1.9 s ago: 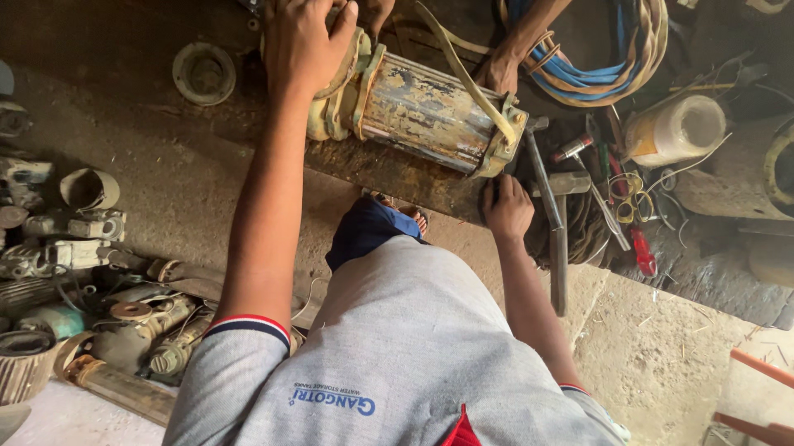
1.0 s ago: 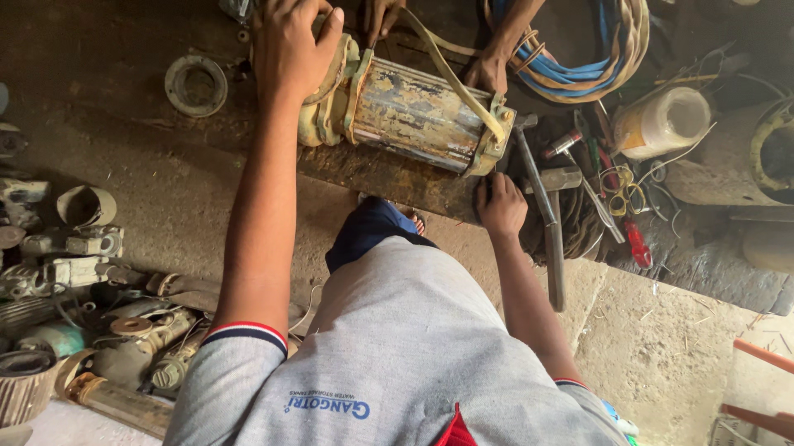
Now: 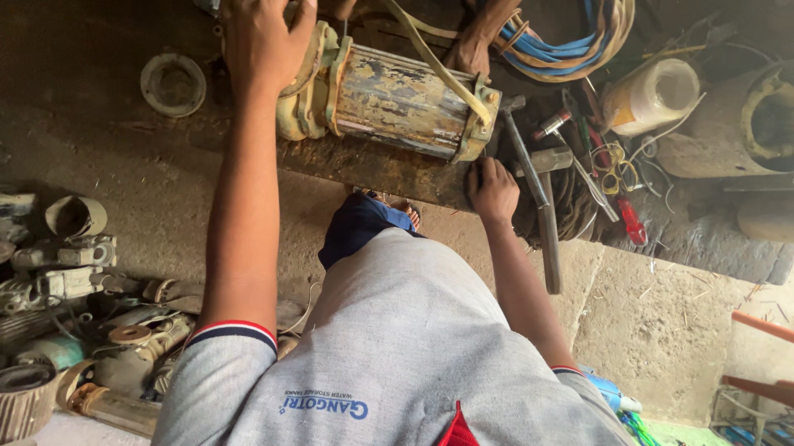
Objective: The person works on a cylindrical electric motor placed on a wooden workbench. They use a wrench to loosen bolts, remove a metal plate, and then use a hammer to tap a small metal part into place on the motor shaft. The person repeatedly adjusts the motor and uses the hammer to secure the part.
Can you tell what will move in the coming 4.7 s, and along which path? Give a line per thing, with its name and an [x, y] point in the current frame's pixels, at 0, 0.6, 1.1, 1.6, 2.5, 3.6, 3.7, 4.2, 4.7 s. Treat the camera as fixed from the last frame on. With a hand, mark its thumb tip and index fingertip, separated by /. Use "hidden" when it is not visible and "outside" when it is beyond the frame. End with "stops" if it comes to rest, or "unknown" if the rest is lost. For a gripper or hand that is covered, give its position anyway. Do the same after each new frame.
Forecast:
left hand: [308, 3]/outside outside/[296, 2] outside outside/[298, 1] [306, 3]/[295, 9] stops

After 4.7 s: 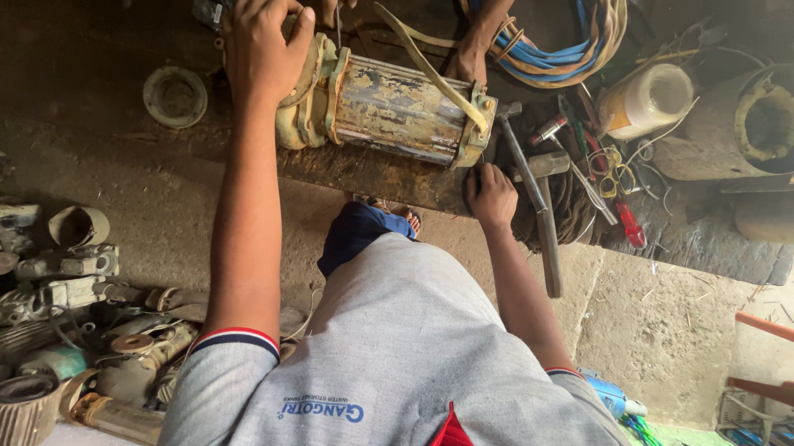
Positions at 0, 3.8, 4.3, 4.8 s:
worn cylindrical pump motor: [385, 107] [368, 118] stops
short open-ended wrench: [339, 27] [339, 27] [378, 11] [403, 167]
long steel wrench: hidden [494, 25] [514, 45] [422, 132]
right hand: [473, 172]/[480, 172] [499, 36]/[511, 22] [518, 73]/[527, 66] [418, 183]/[427, 141]

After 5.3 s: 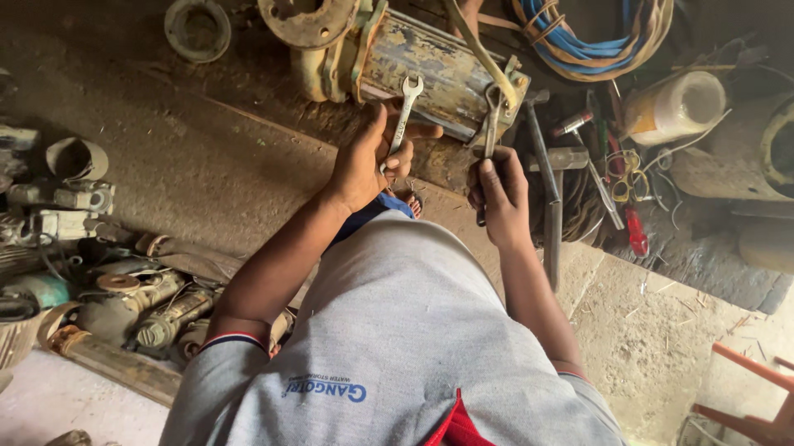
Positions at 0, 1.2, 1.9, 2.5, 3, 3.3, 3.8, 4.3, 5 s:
short open-ended wrench: [401, 124] [338, 69] [339, 70] [338, 71] [340, 69] hidden hidden hidden [350, 88]
long steel wrench: [489, 149] [506, 166] [488, 167] [493, 169] [487, 162] [490, 161] [508, 161] [493, 163] [491, 163]
left hand: [376, 109]/[411, 105] [348, 97]/[346, 74] [348, 84]/[348, 75] [347, 85]/[349, 75] [347, 83]/[349, 74] [349, 85]/[350, 74] [350, 88]/[353, 74] [353, 90]/[354, 76] [353, 99]/[355, 85]
right hand: [485, 163]/[480, 163] [504, 185]/[502, 174] [473, 183]/[497, 150] [482, 187]/[502, 156] [476, 173]/[496, 146] [481, 181]/[498, 153] [491, 185]/[514, 155] [478, 176]/[503, 154] [491, 177]/[482, 185]

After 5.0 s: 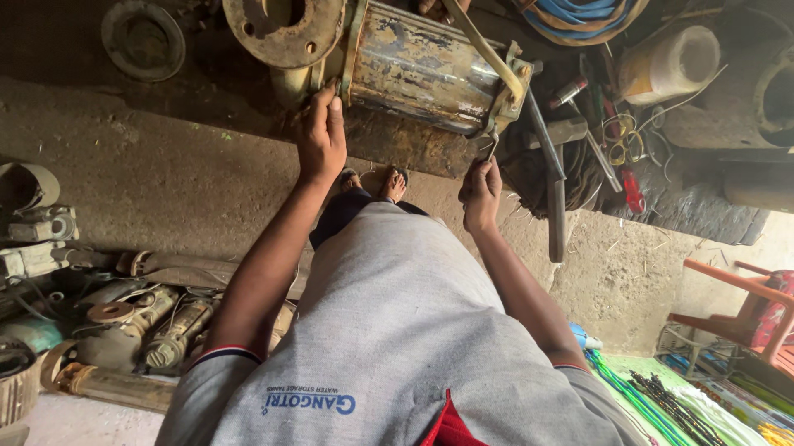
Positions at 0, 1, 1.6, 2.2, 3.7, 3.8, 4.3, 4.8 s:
worn cylindrical pump motor: [397, 64] [397, 64] [397, 64] [364, 66] [359, 70] [364, 71] [355, 75] [340, 83]
short open-ended wrench: [330, 89] [340, 118] [238, 82] hidden hidden hidden hidden hidden
long steel wrench: [489, 154] [523, 151] [564, 93] [534, 77] stops
metal-handled hammer: [540, 124] [540, 124] [540, 86] [577, 90] stops
left hand: [335, 102]/[335, 85] [312, 123]/[308, 124] [230, 93]/[227, 72] [230, 36]/[231, 19] [232, 49]/[223, 25] [238, 52]/[227, 28] [224, 52]/[201, 27] [195, 48]/[170, 35]
right hand: [484, 162]/[476, 171] [506, 164]/[496, 169] [565, 102]/[568, 90] [498, 83]/[500, 76] [531, 92]/[527, 86] [527, 71]/[536, 58] [531, 67]/[532, 58] [467, 136]/[470, 131]

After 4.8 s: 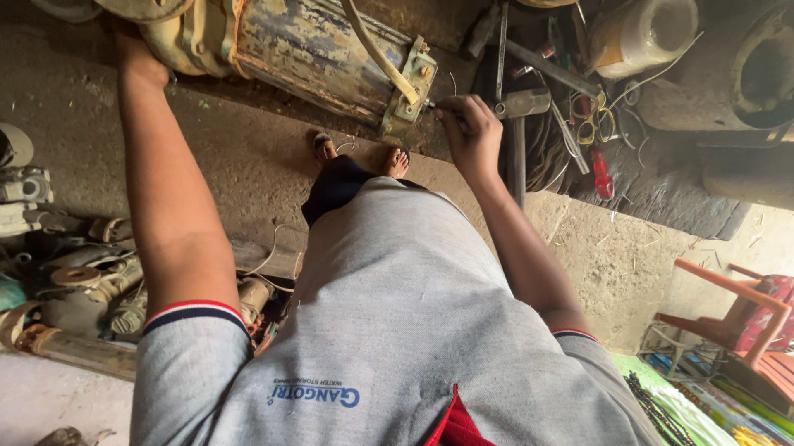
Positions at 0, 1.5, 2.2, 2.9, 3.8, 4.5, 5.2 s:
worn cylindrical pump motor: [298, 43] [300, 51] [353, 5] stops
black tape roll with white label: hidden hidden [461, 26] [424, 123] [403, 86] [429, 108] [427, 116]
left hand: outside [133, 2]/[127, 3] [175, 97]/[184, 88] [406, 140]/[408, 103] [401, 117]/[384, 68] [414, 138]/[416, 91] [400, 126]/[419, 115]
right hand: [439, 111]/[442, 105] [436, 123]/[444, 103] [459, 49]/[468, 22] [435, 134]/[454, 119] [420, 112]/[428, 57] [450, 124]/[449, 77] [451, 126]/[440, 95]

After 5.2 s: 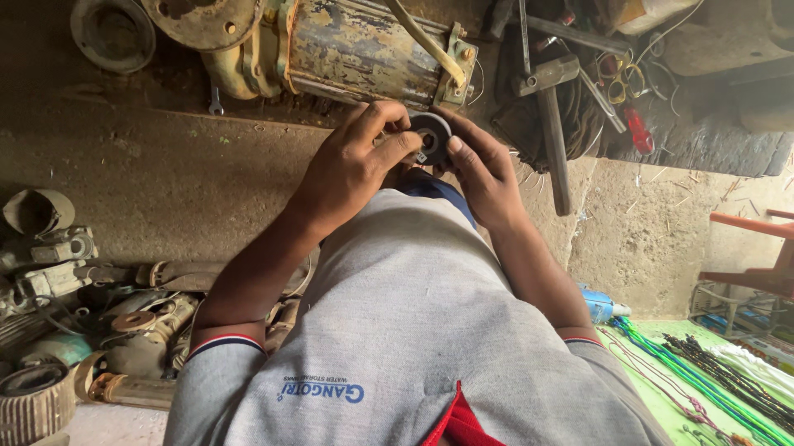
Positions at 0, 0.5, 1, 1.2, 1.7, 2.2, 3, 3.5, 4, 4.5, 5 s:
black tape roll with white label: [427, 138] [420, 145] [429, 139] [432, 132] [435, 129] [419, 135] [418, 132] [417, 137] [427, 133] [442, 131] [451, 138]
left hand: [401, 153]/[419, 139] [401, 153]/[414, 141] [412, 139]/[416, 128] [411, 135]/[407, 125] [407, 137]/[401, 109] [407, 141]/[401, 113] [408, 134]/[400, 125] [415, 141]/[399, 126] [408, 141]/[394, 130] [416, 138]/[418, 111] [429, 137]/[434, 118]
right hand: [452, 143]/[437, 113] [434, 151]/[422, 122] [445, 143]/[435, 117] [458, 137]/[444, 110] [456, 142]/[455, 107] [434, 156]/[442, 120] [425, 160]/[434, 125] [423, 164]/[429, 127] [439, 156]/[449, 119] [462, 154]/[468, 107] [439, 164]/[466, 105]

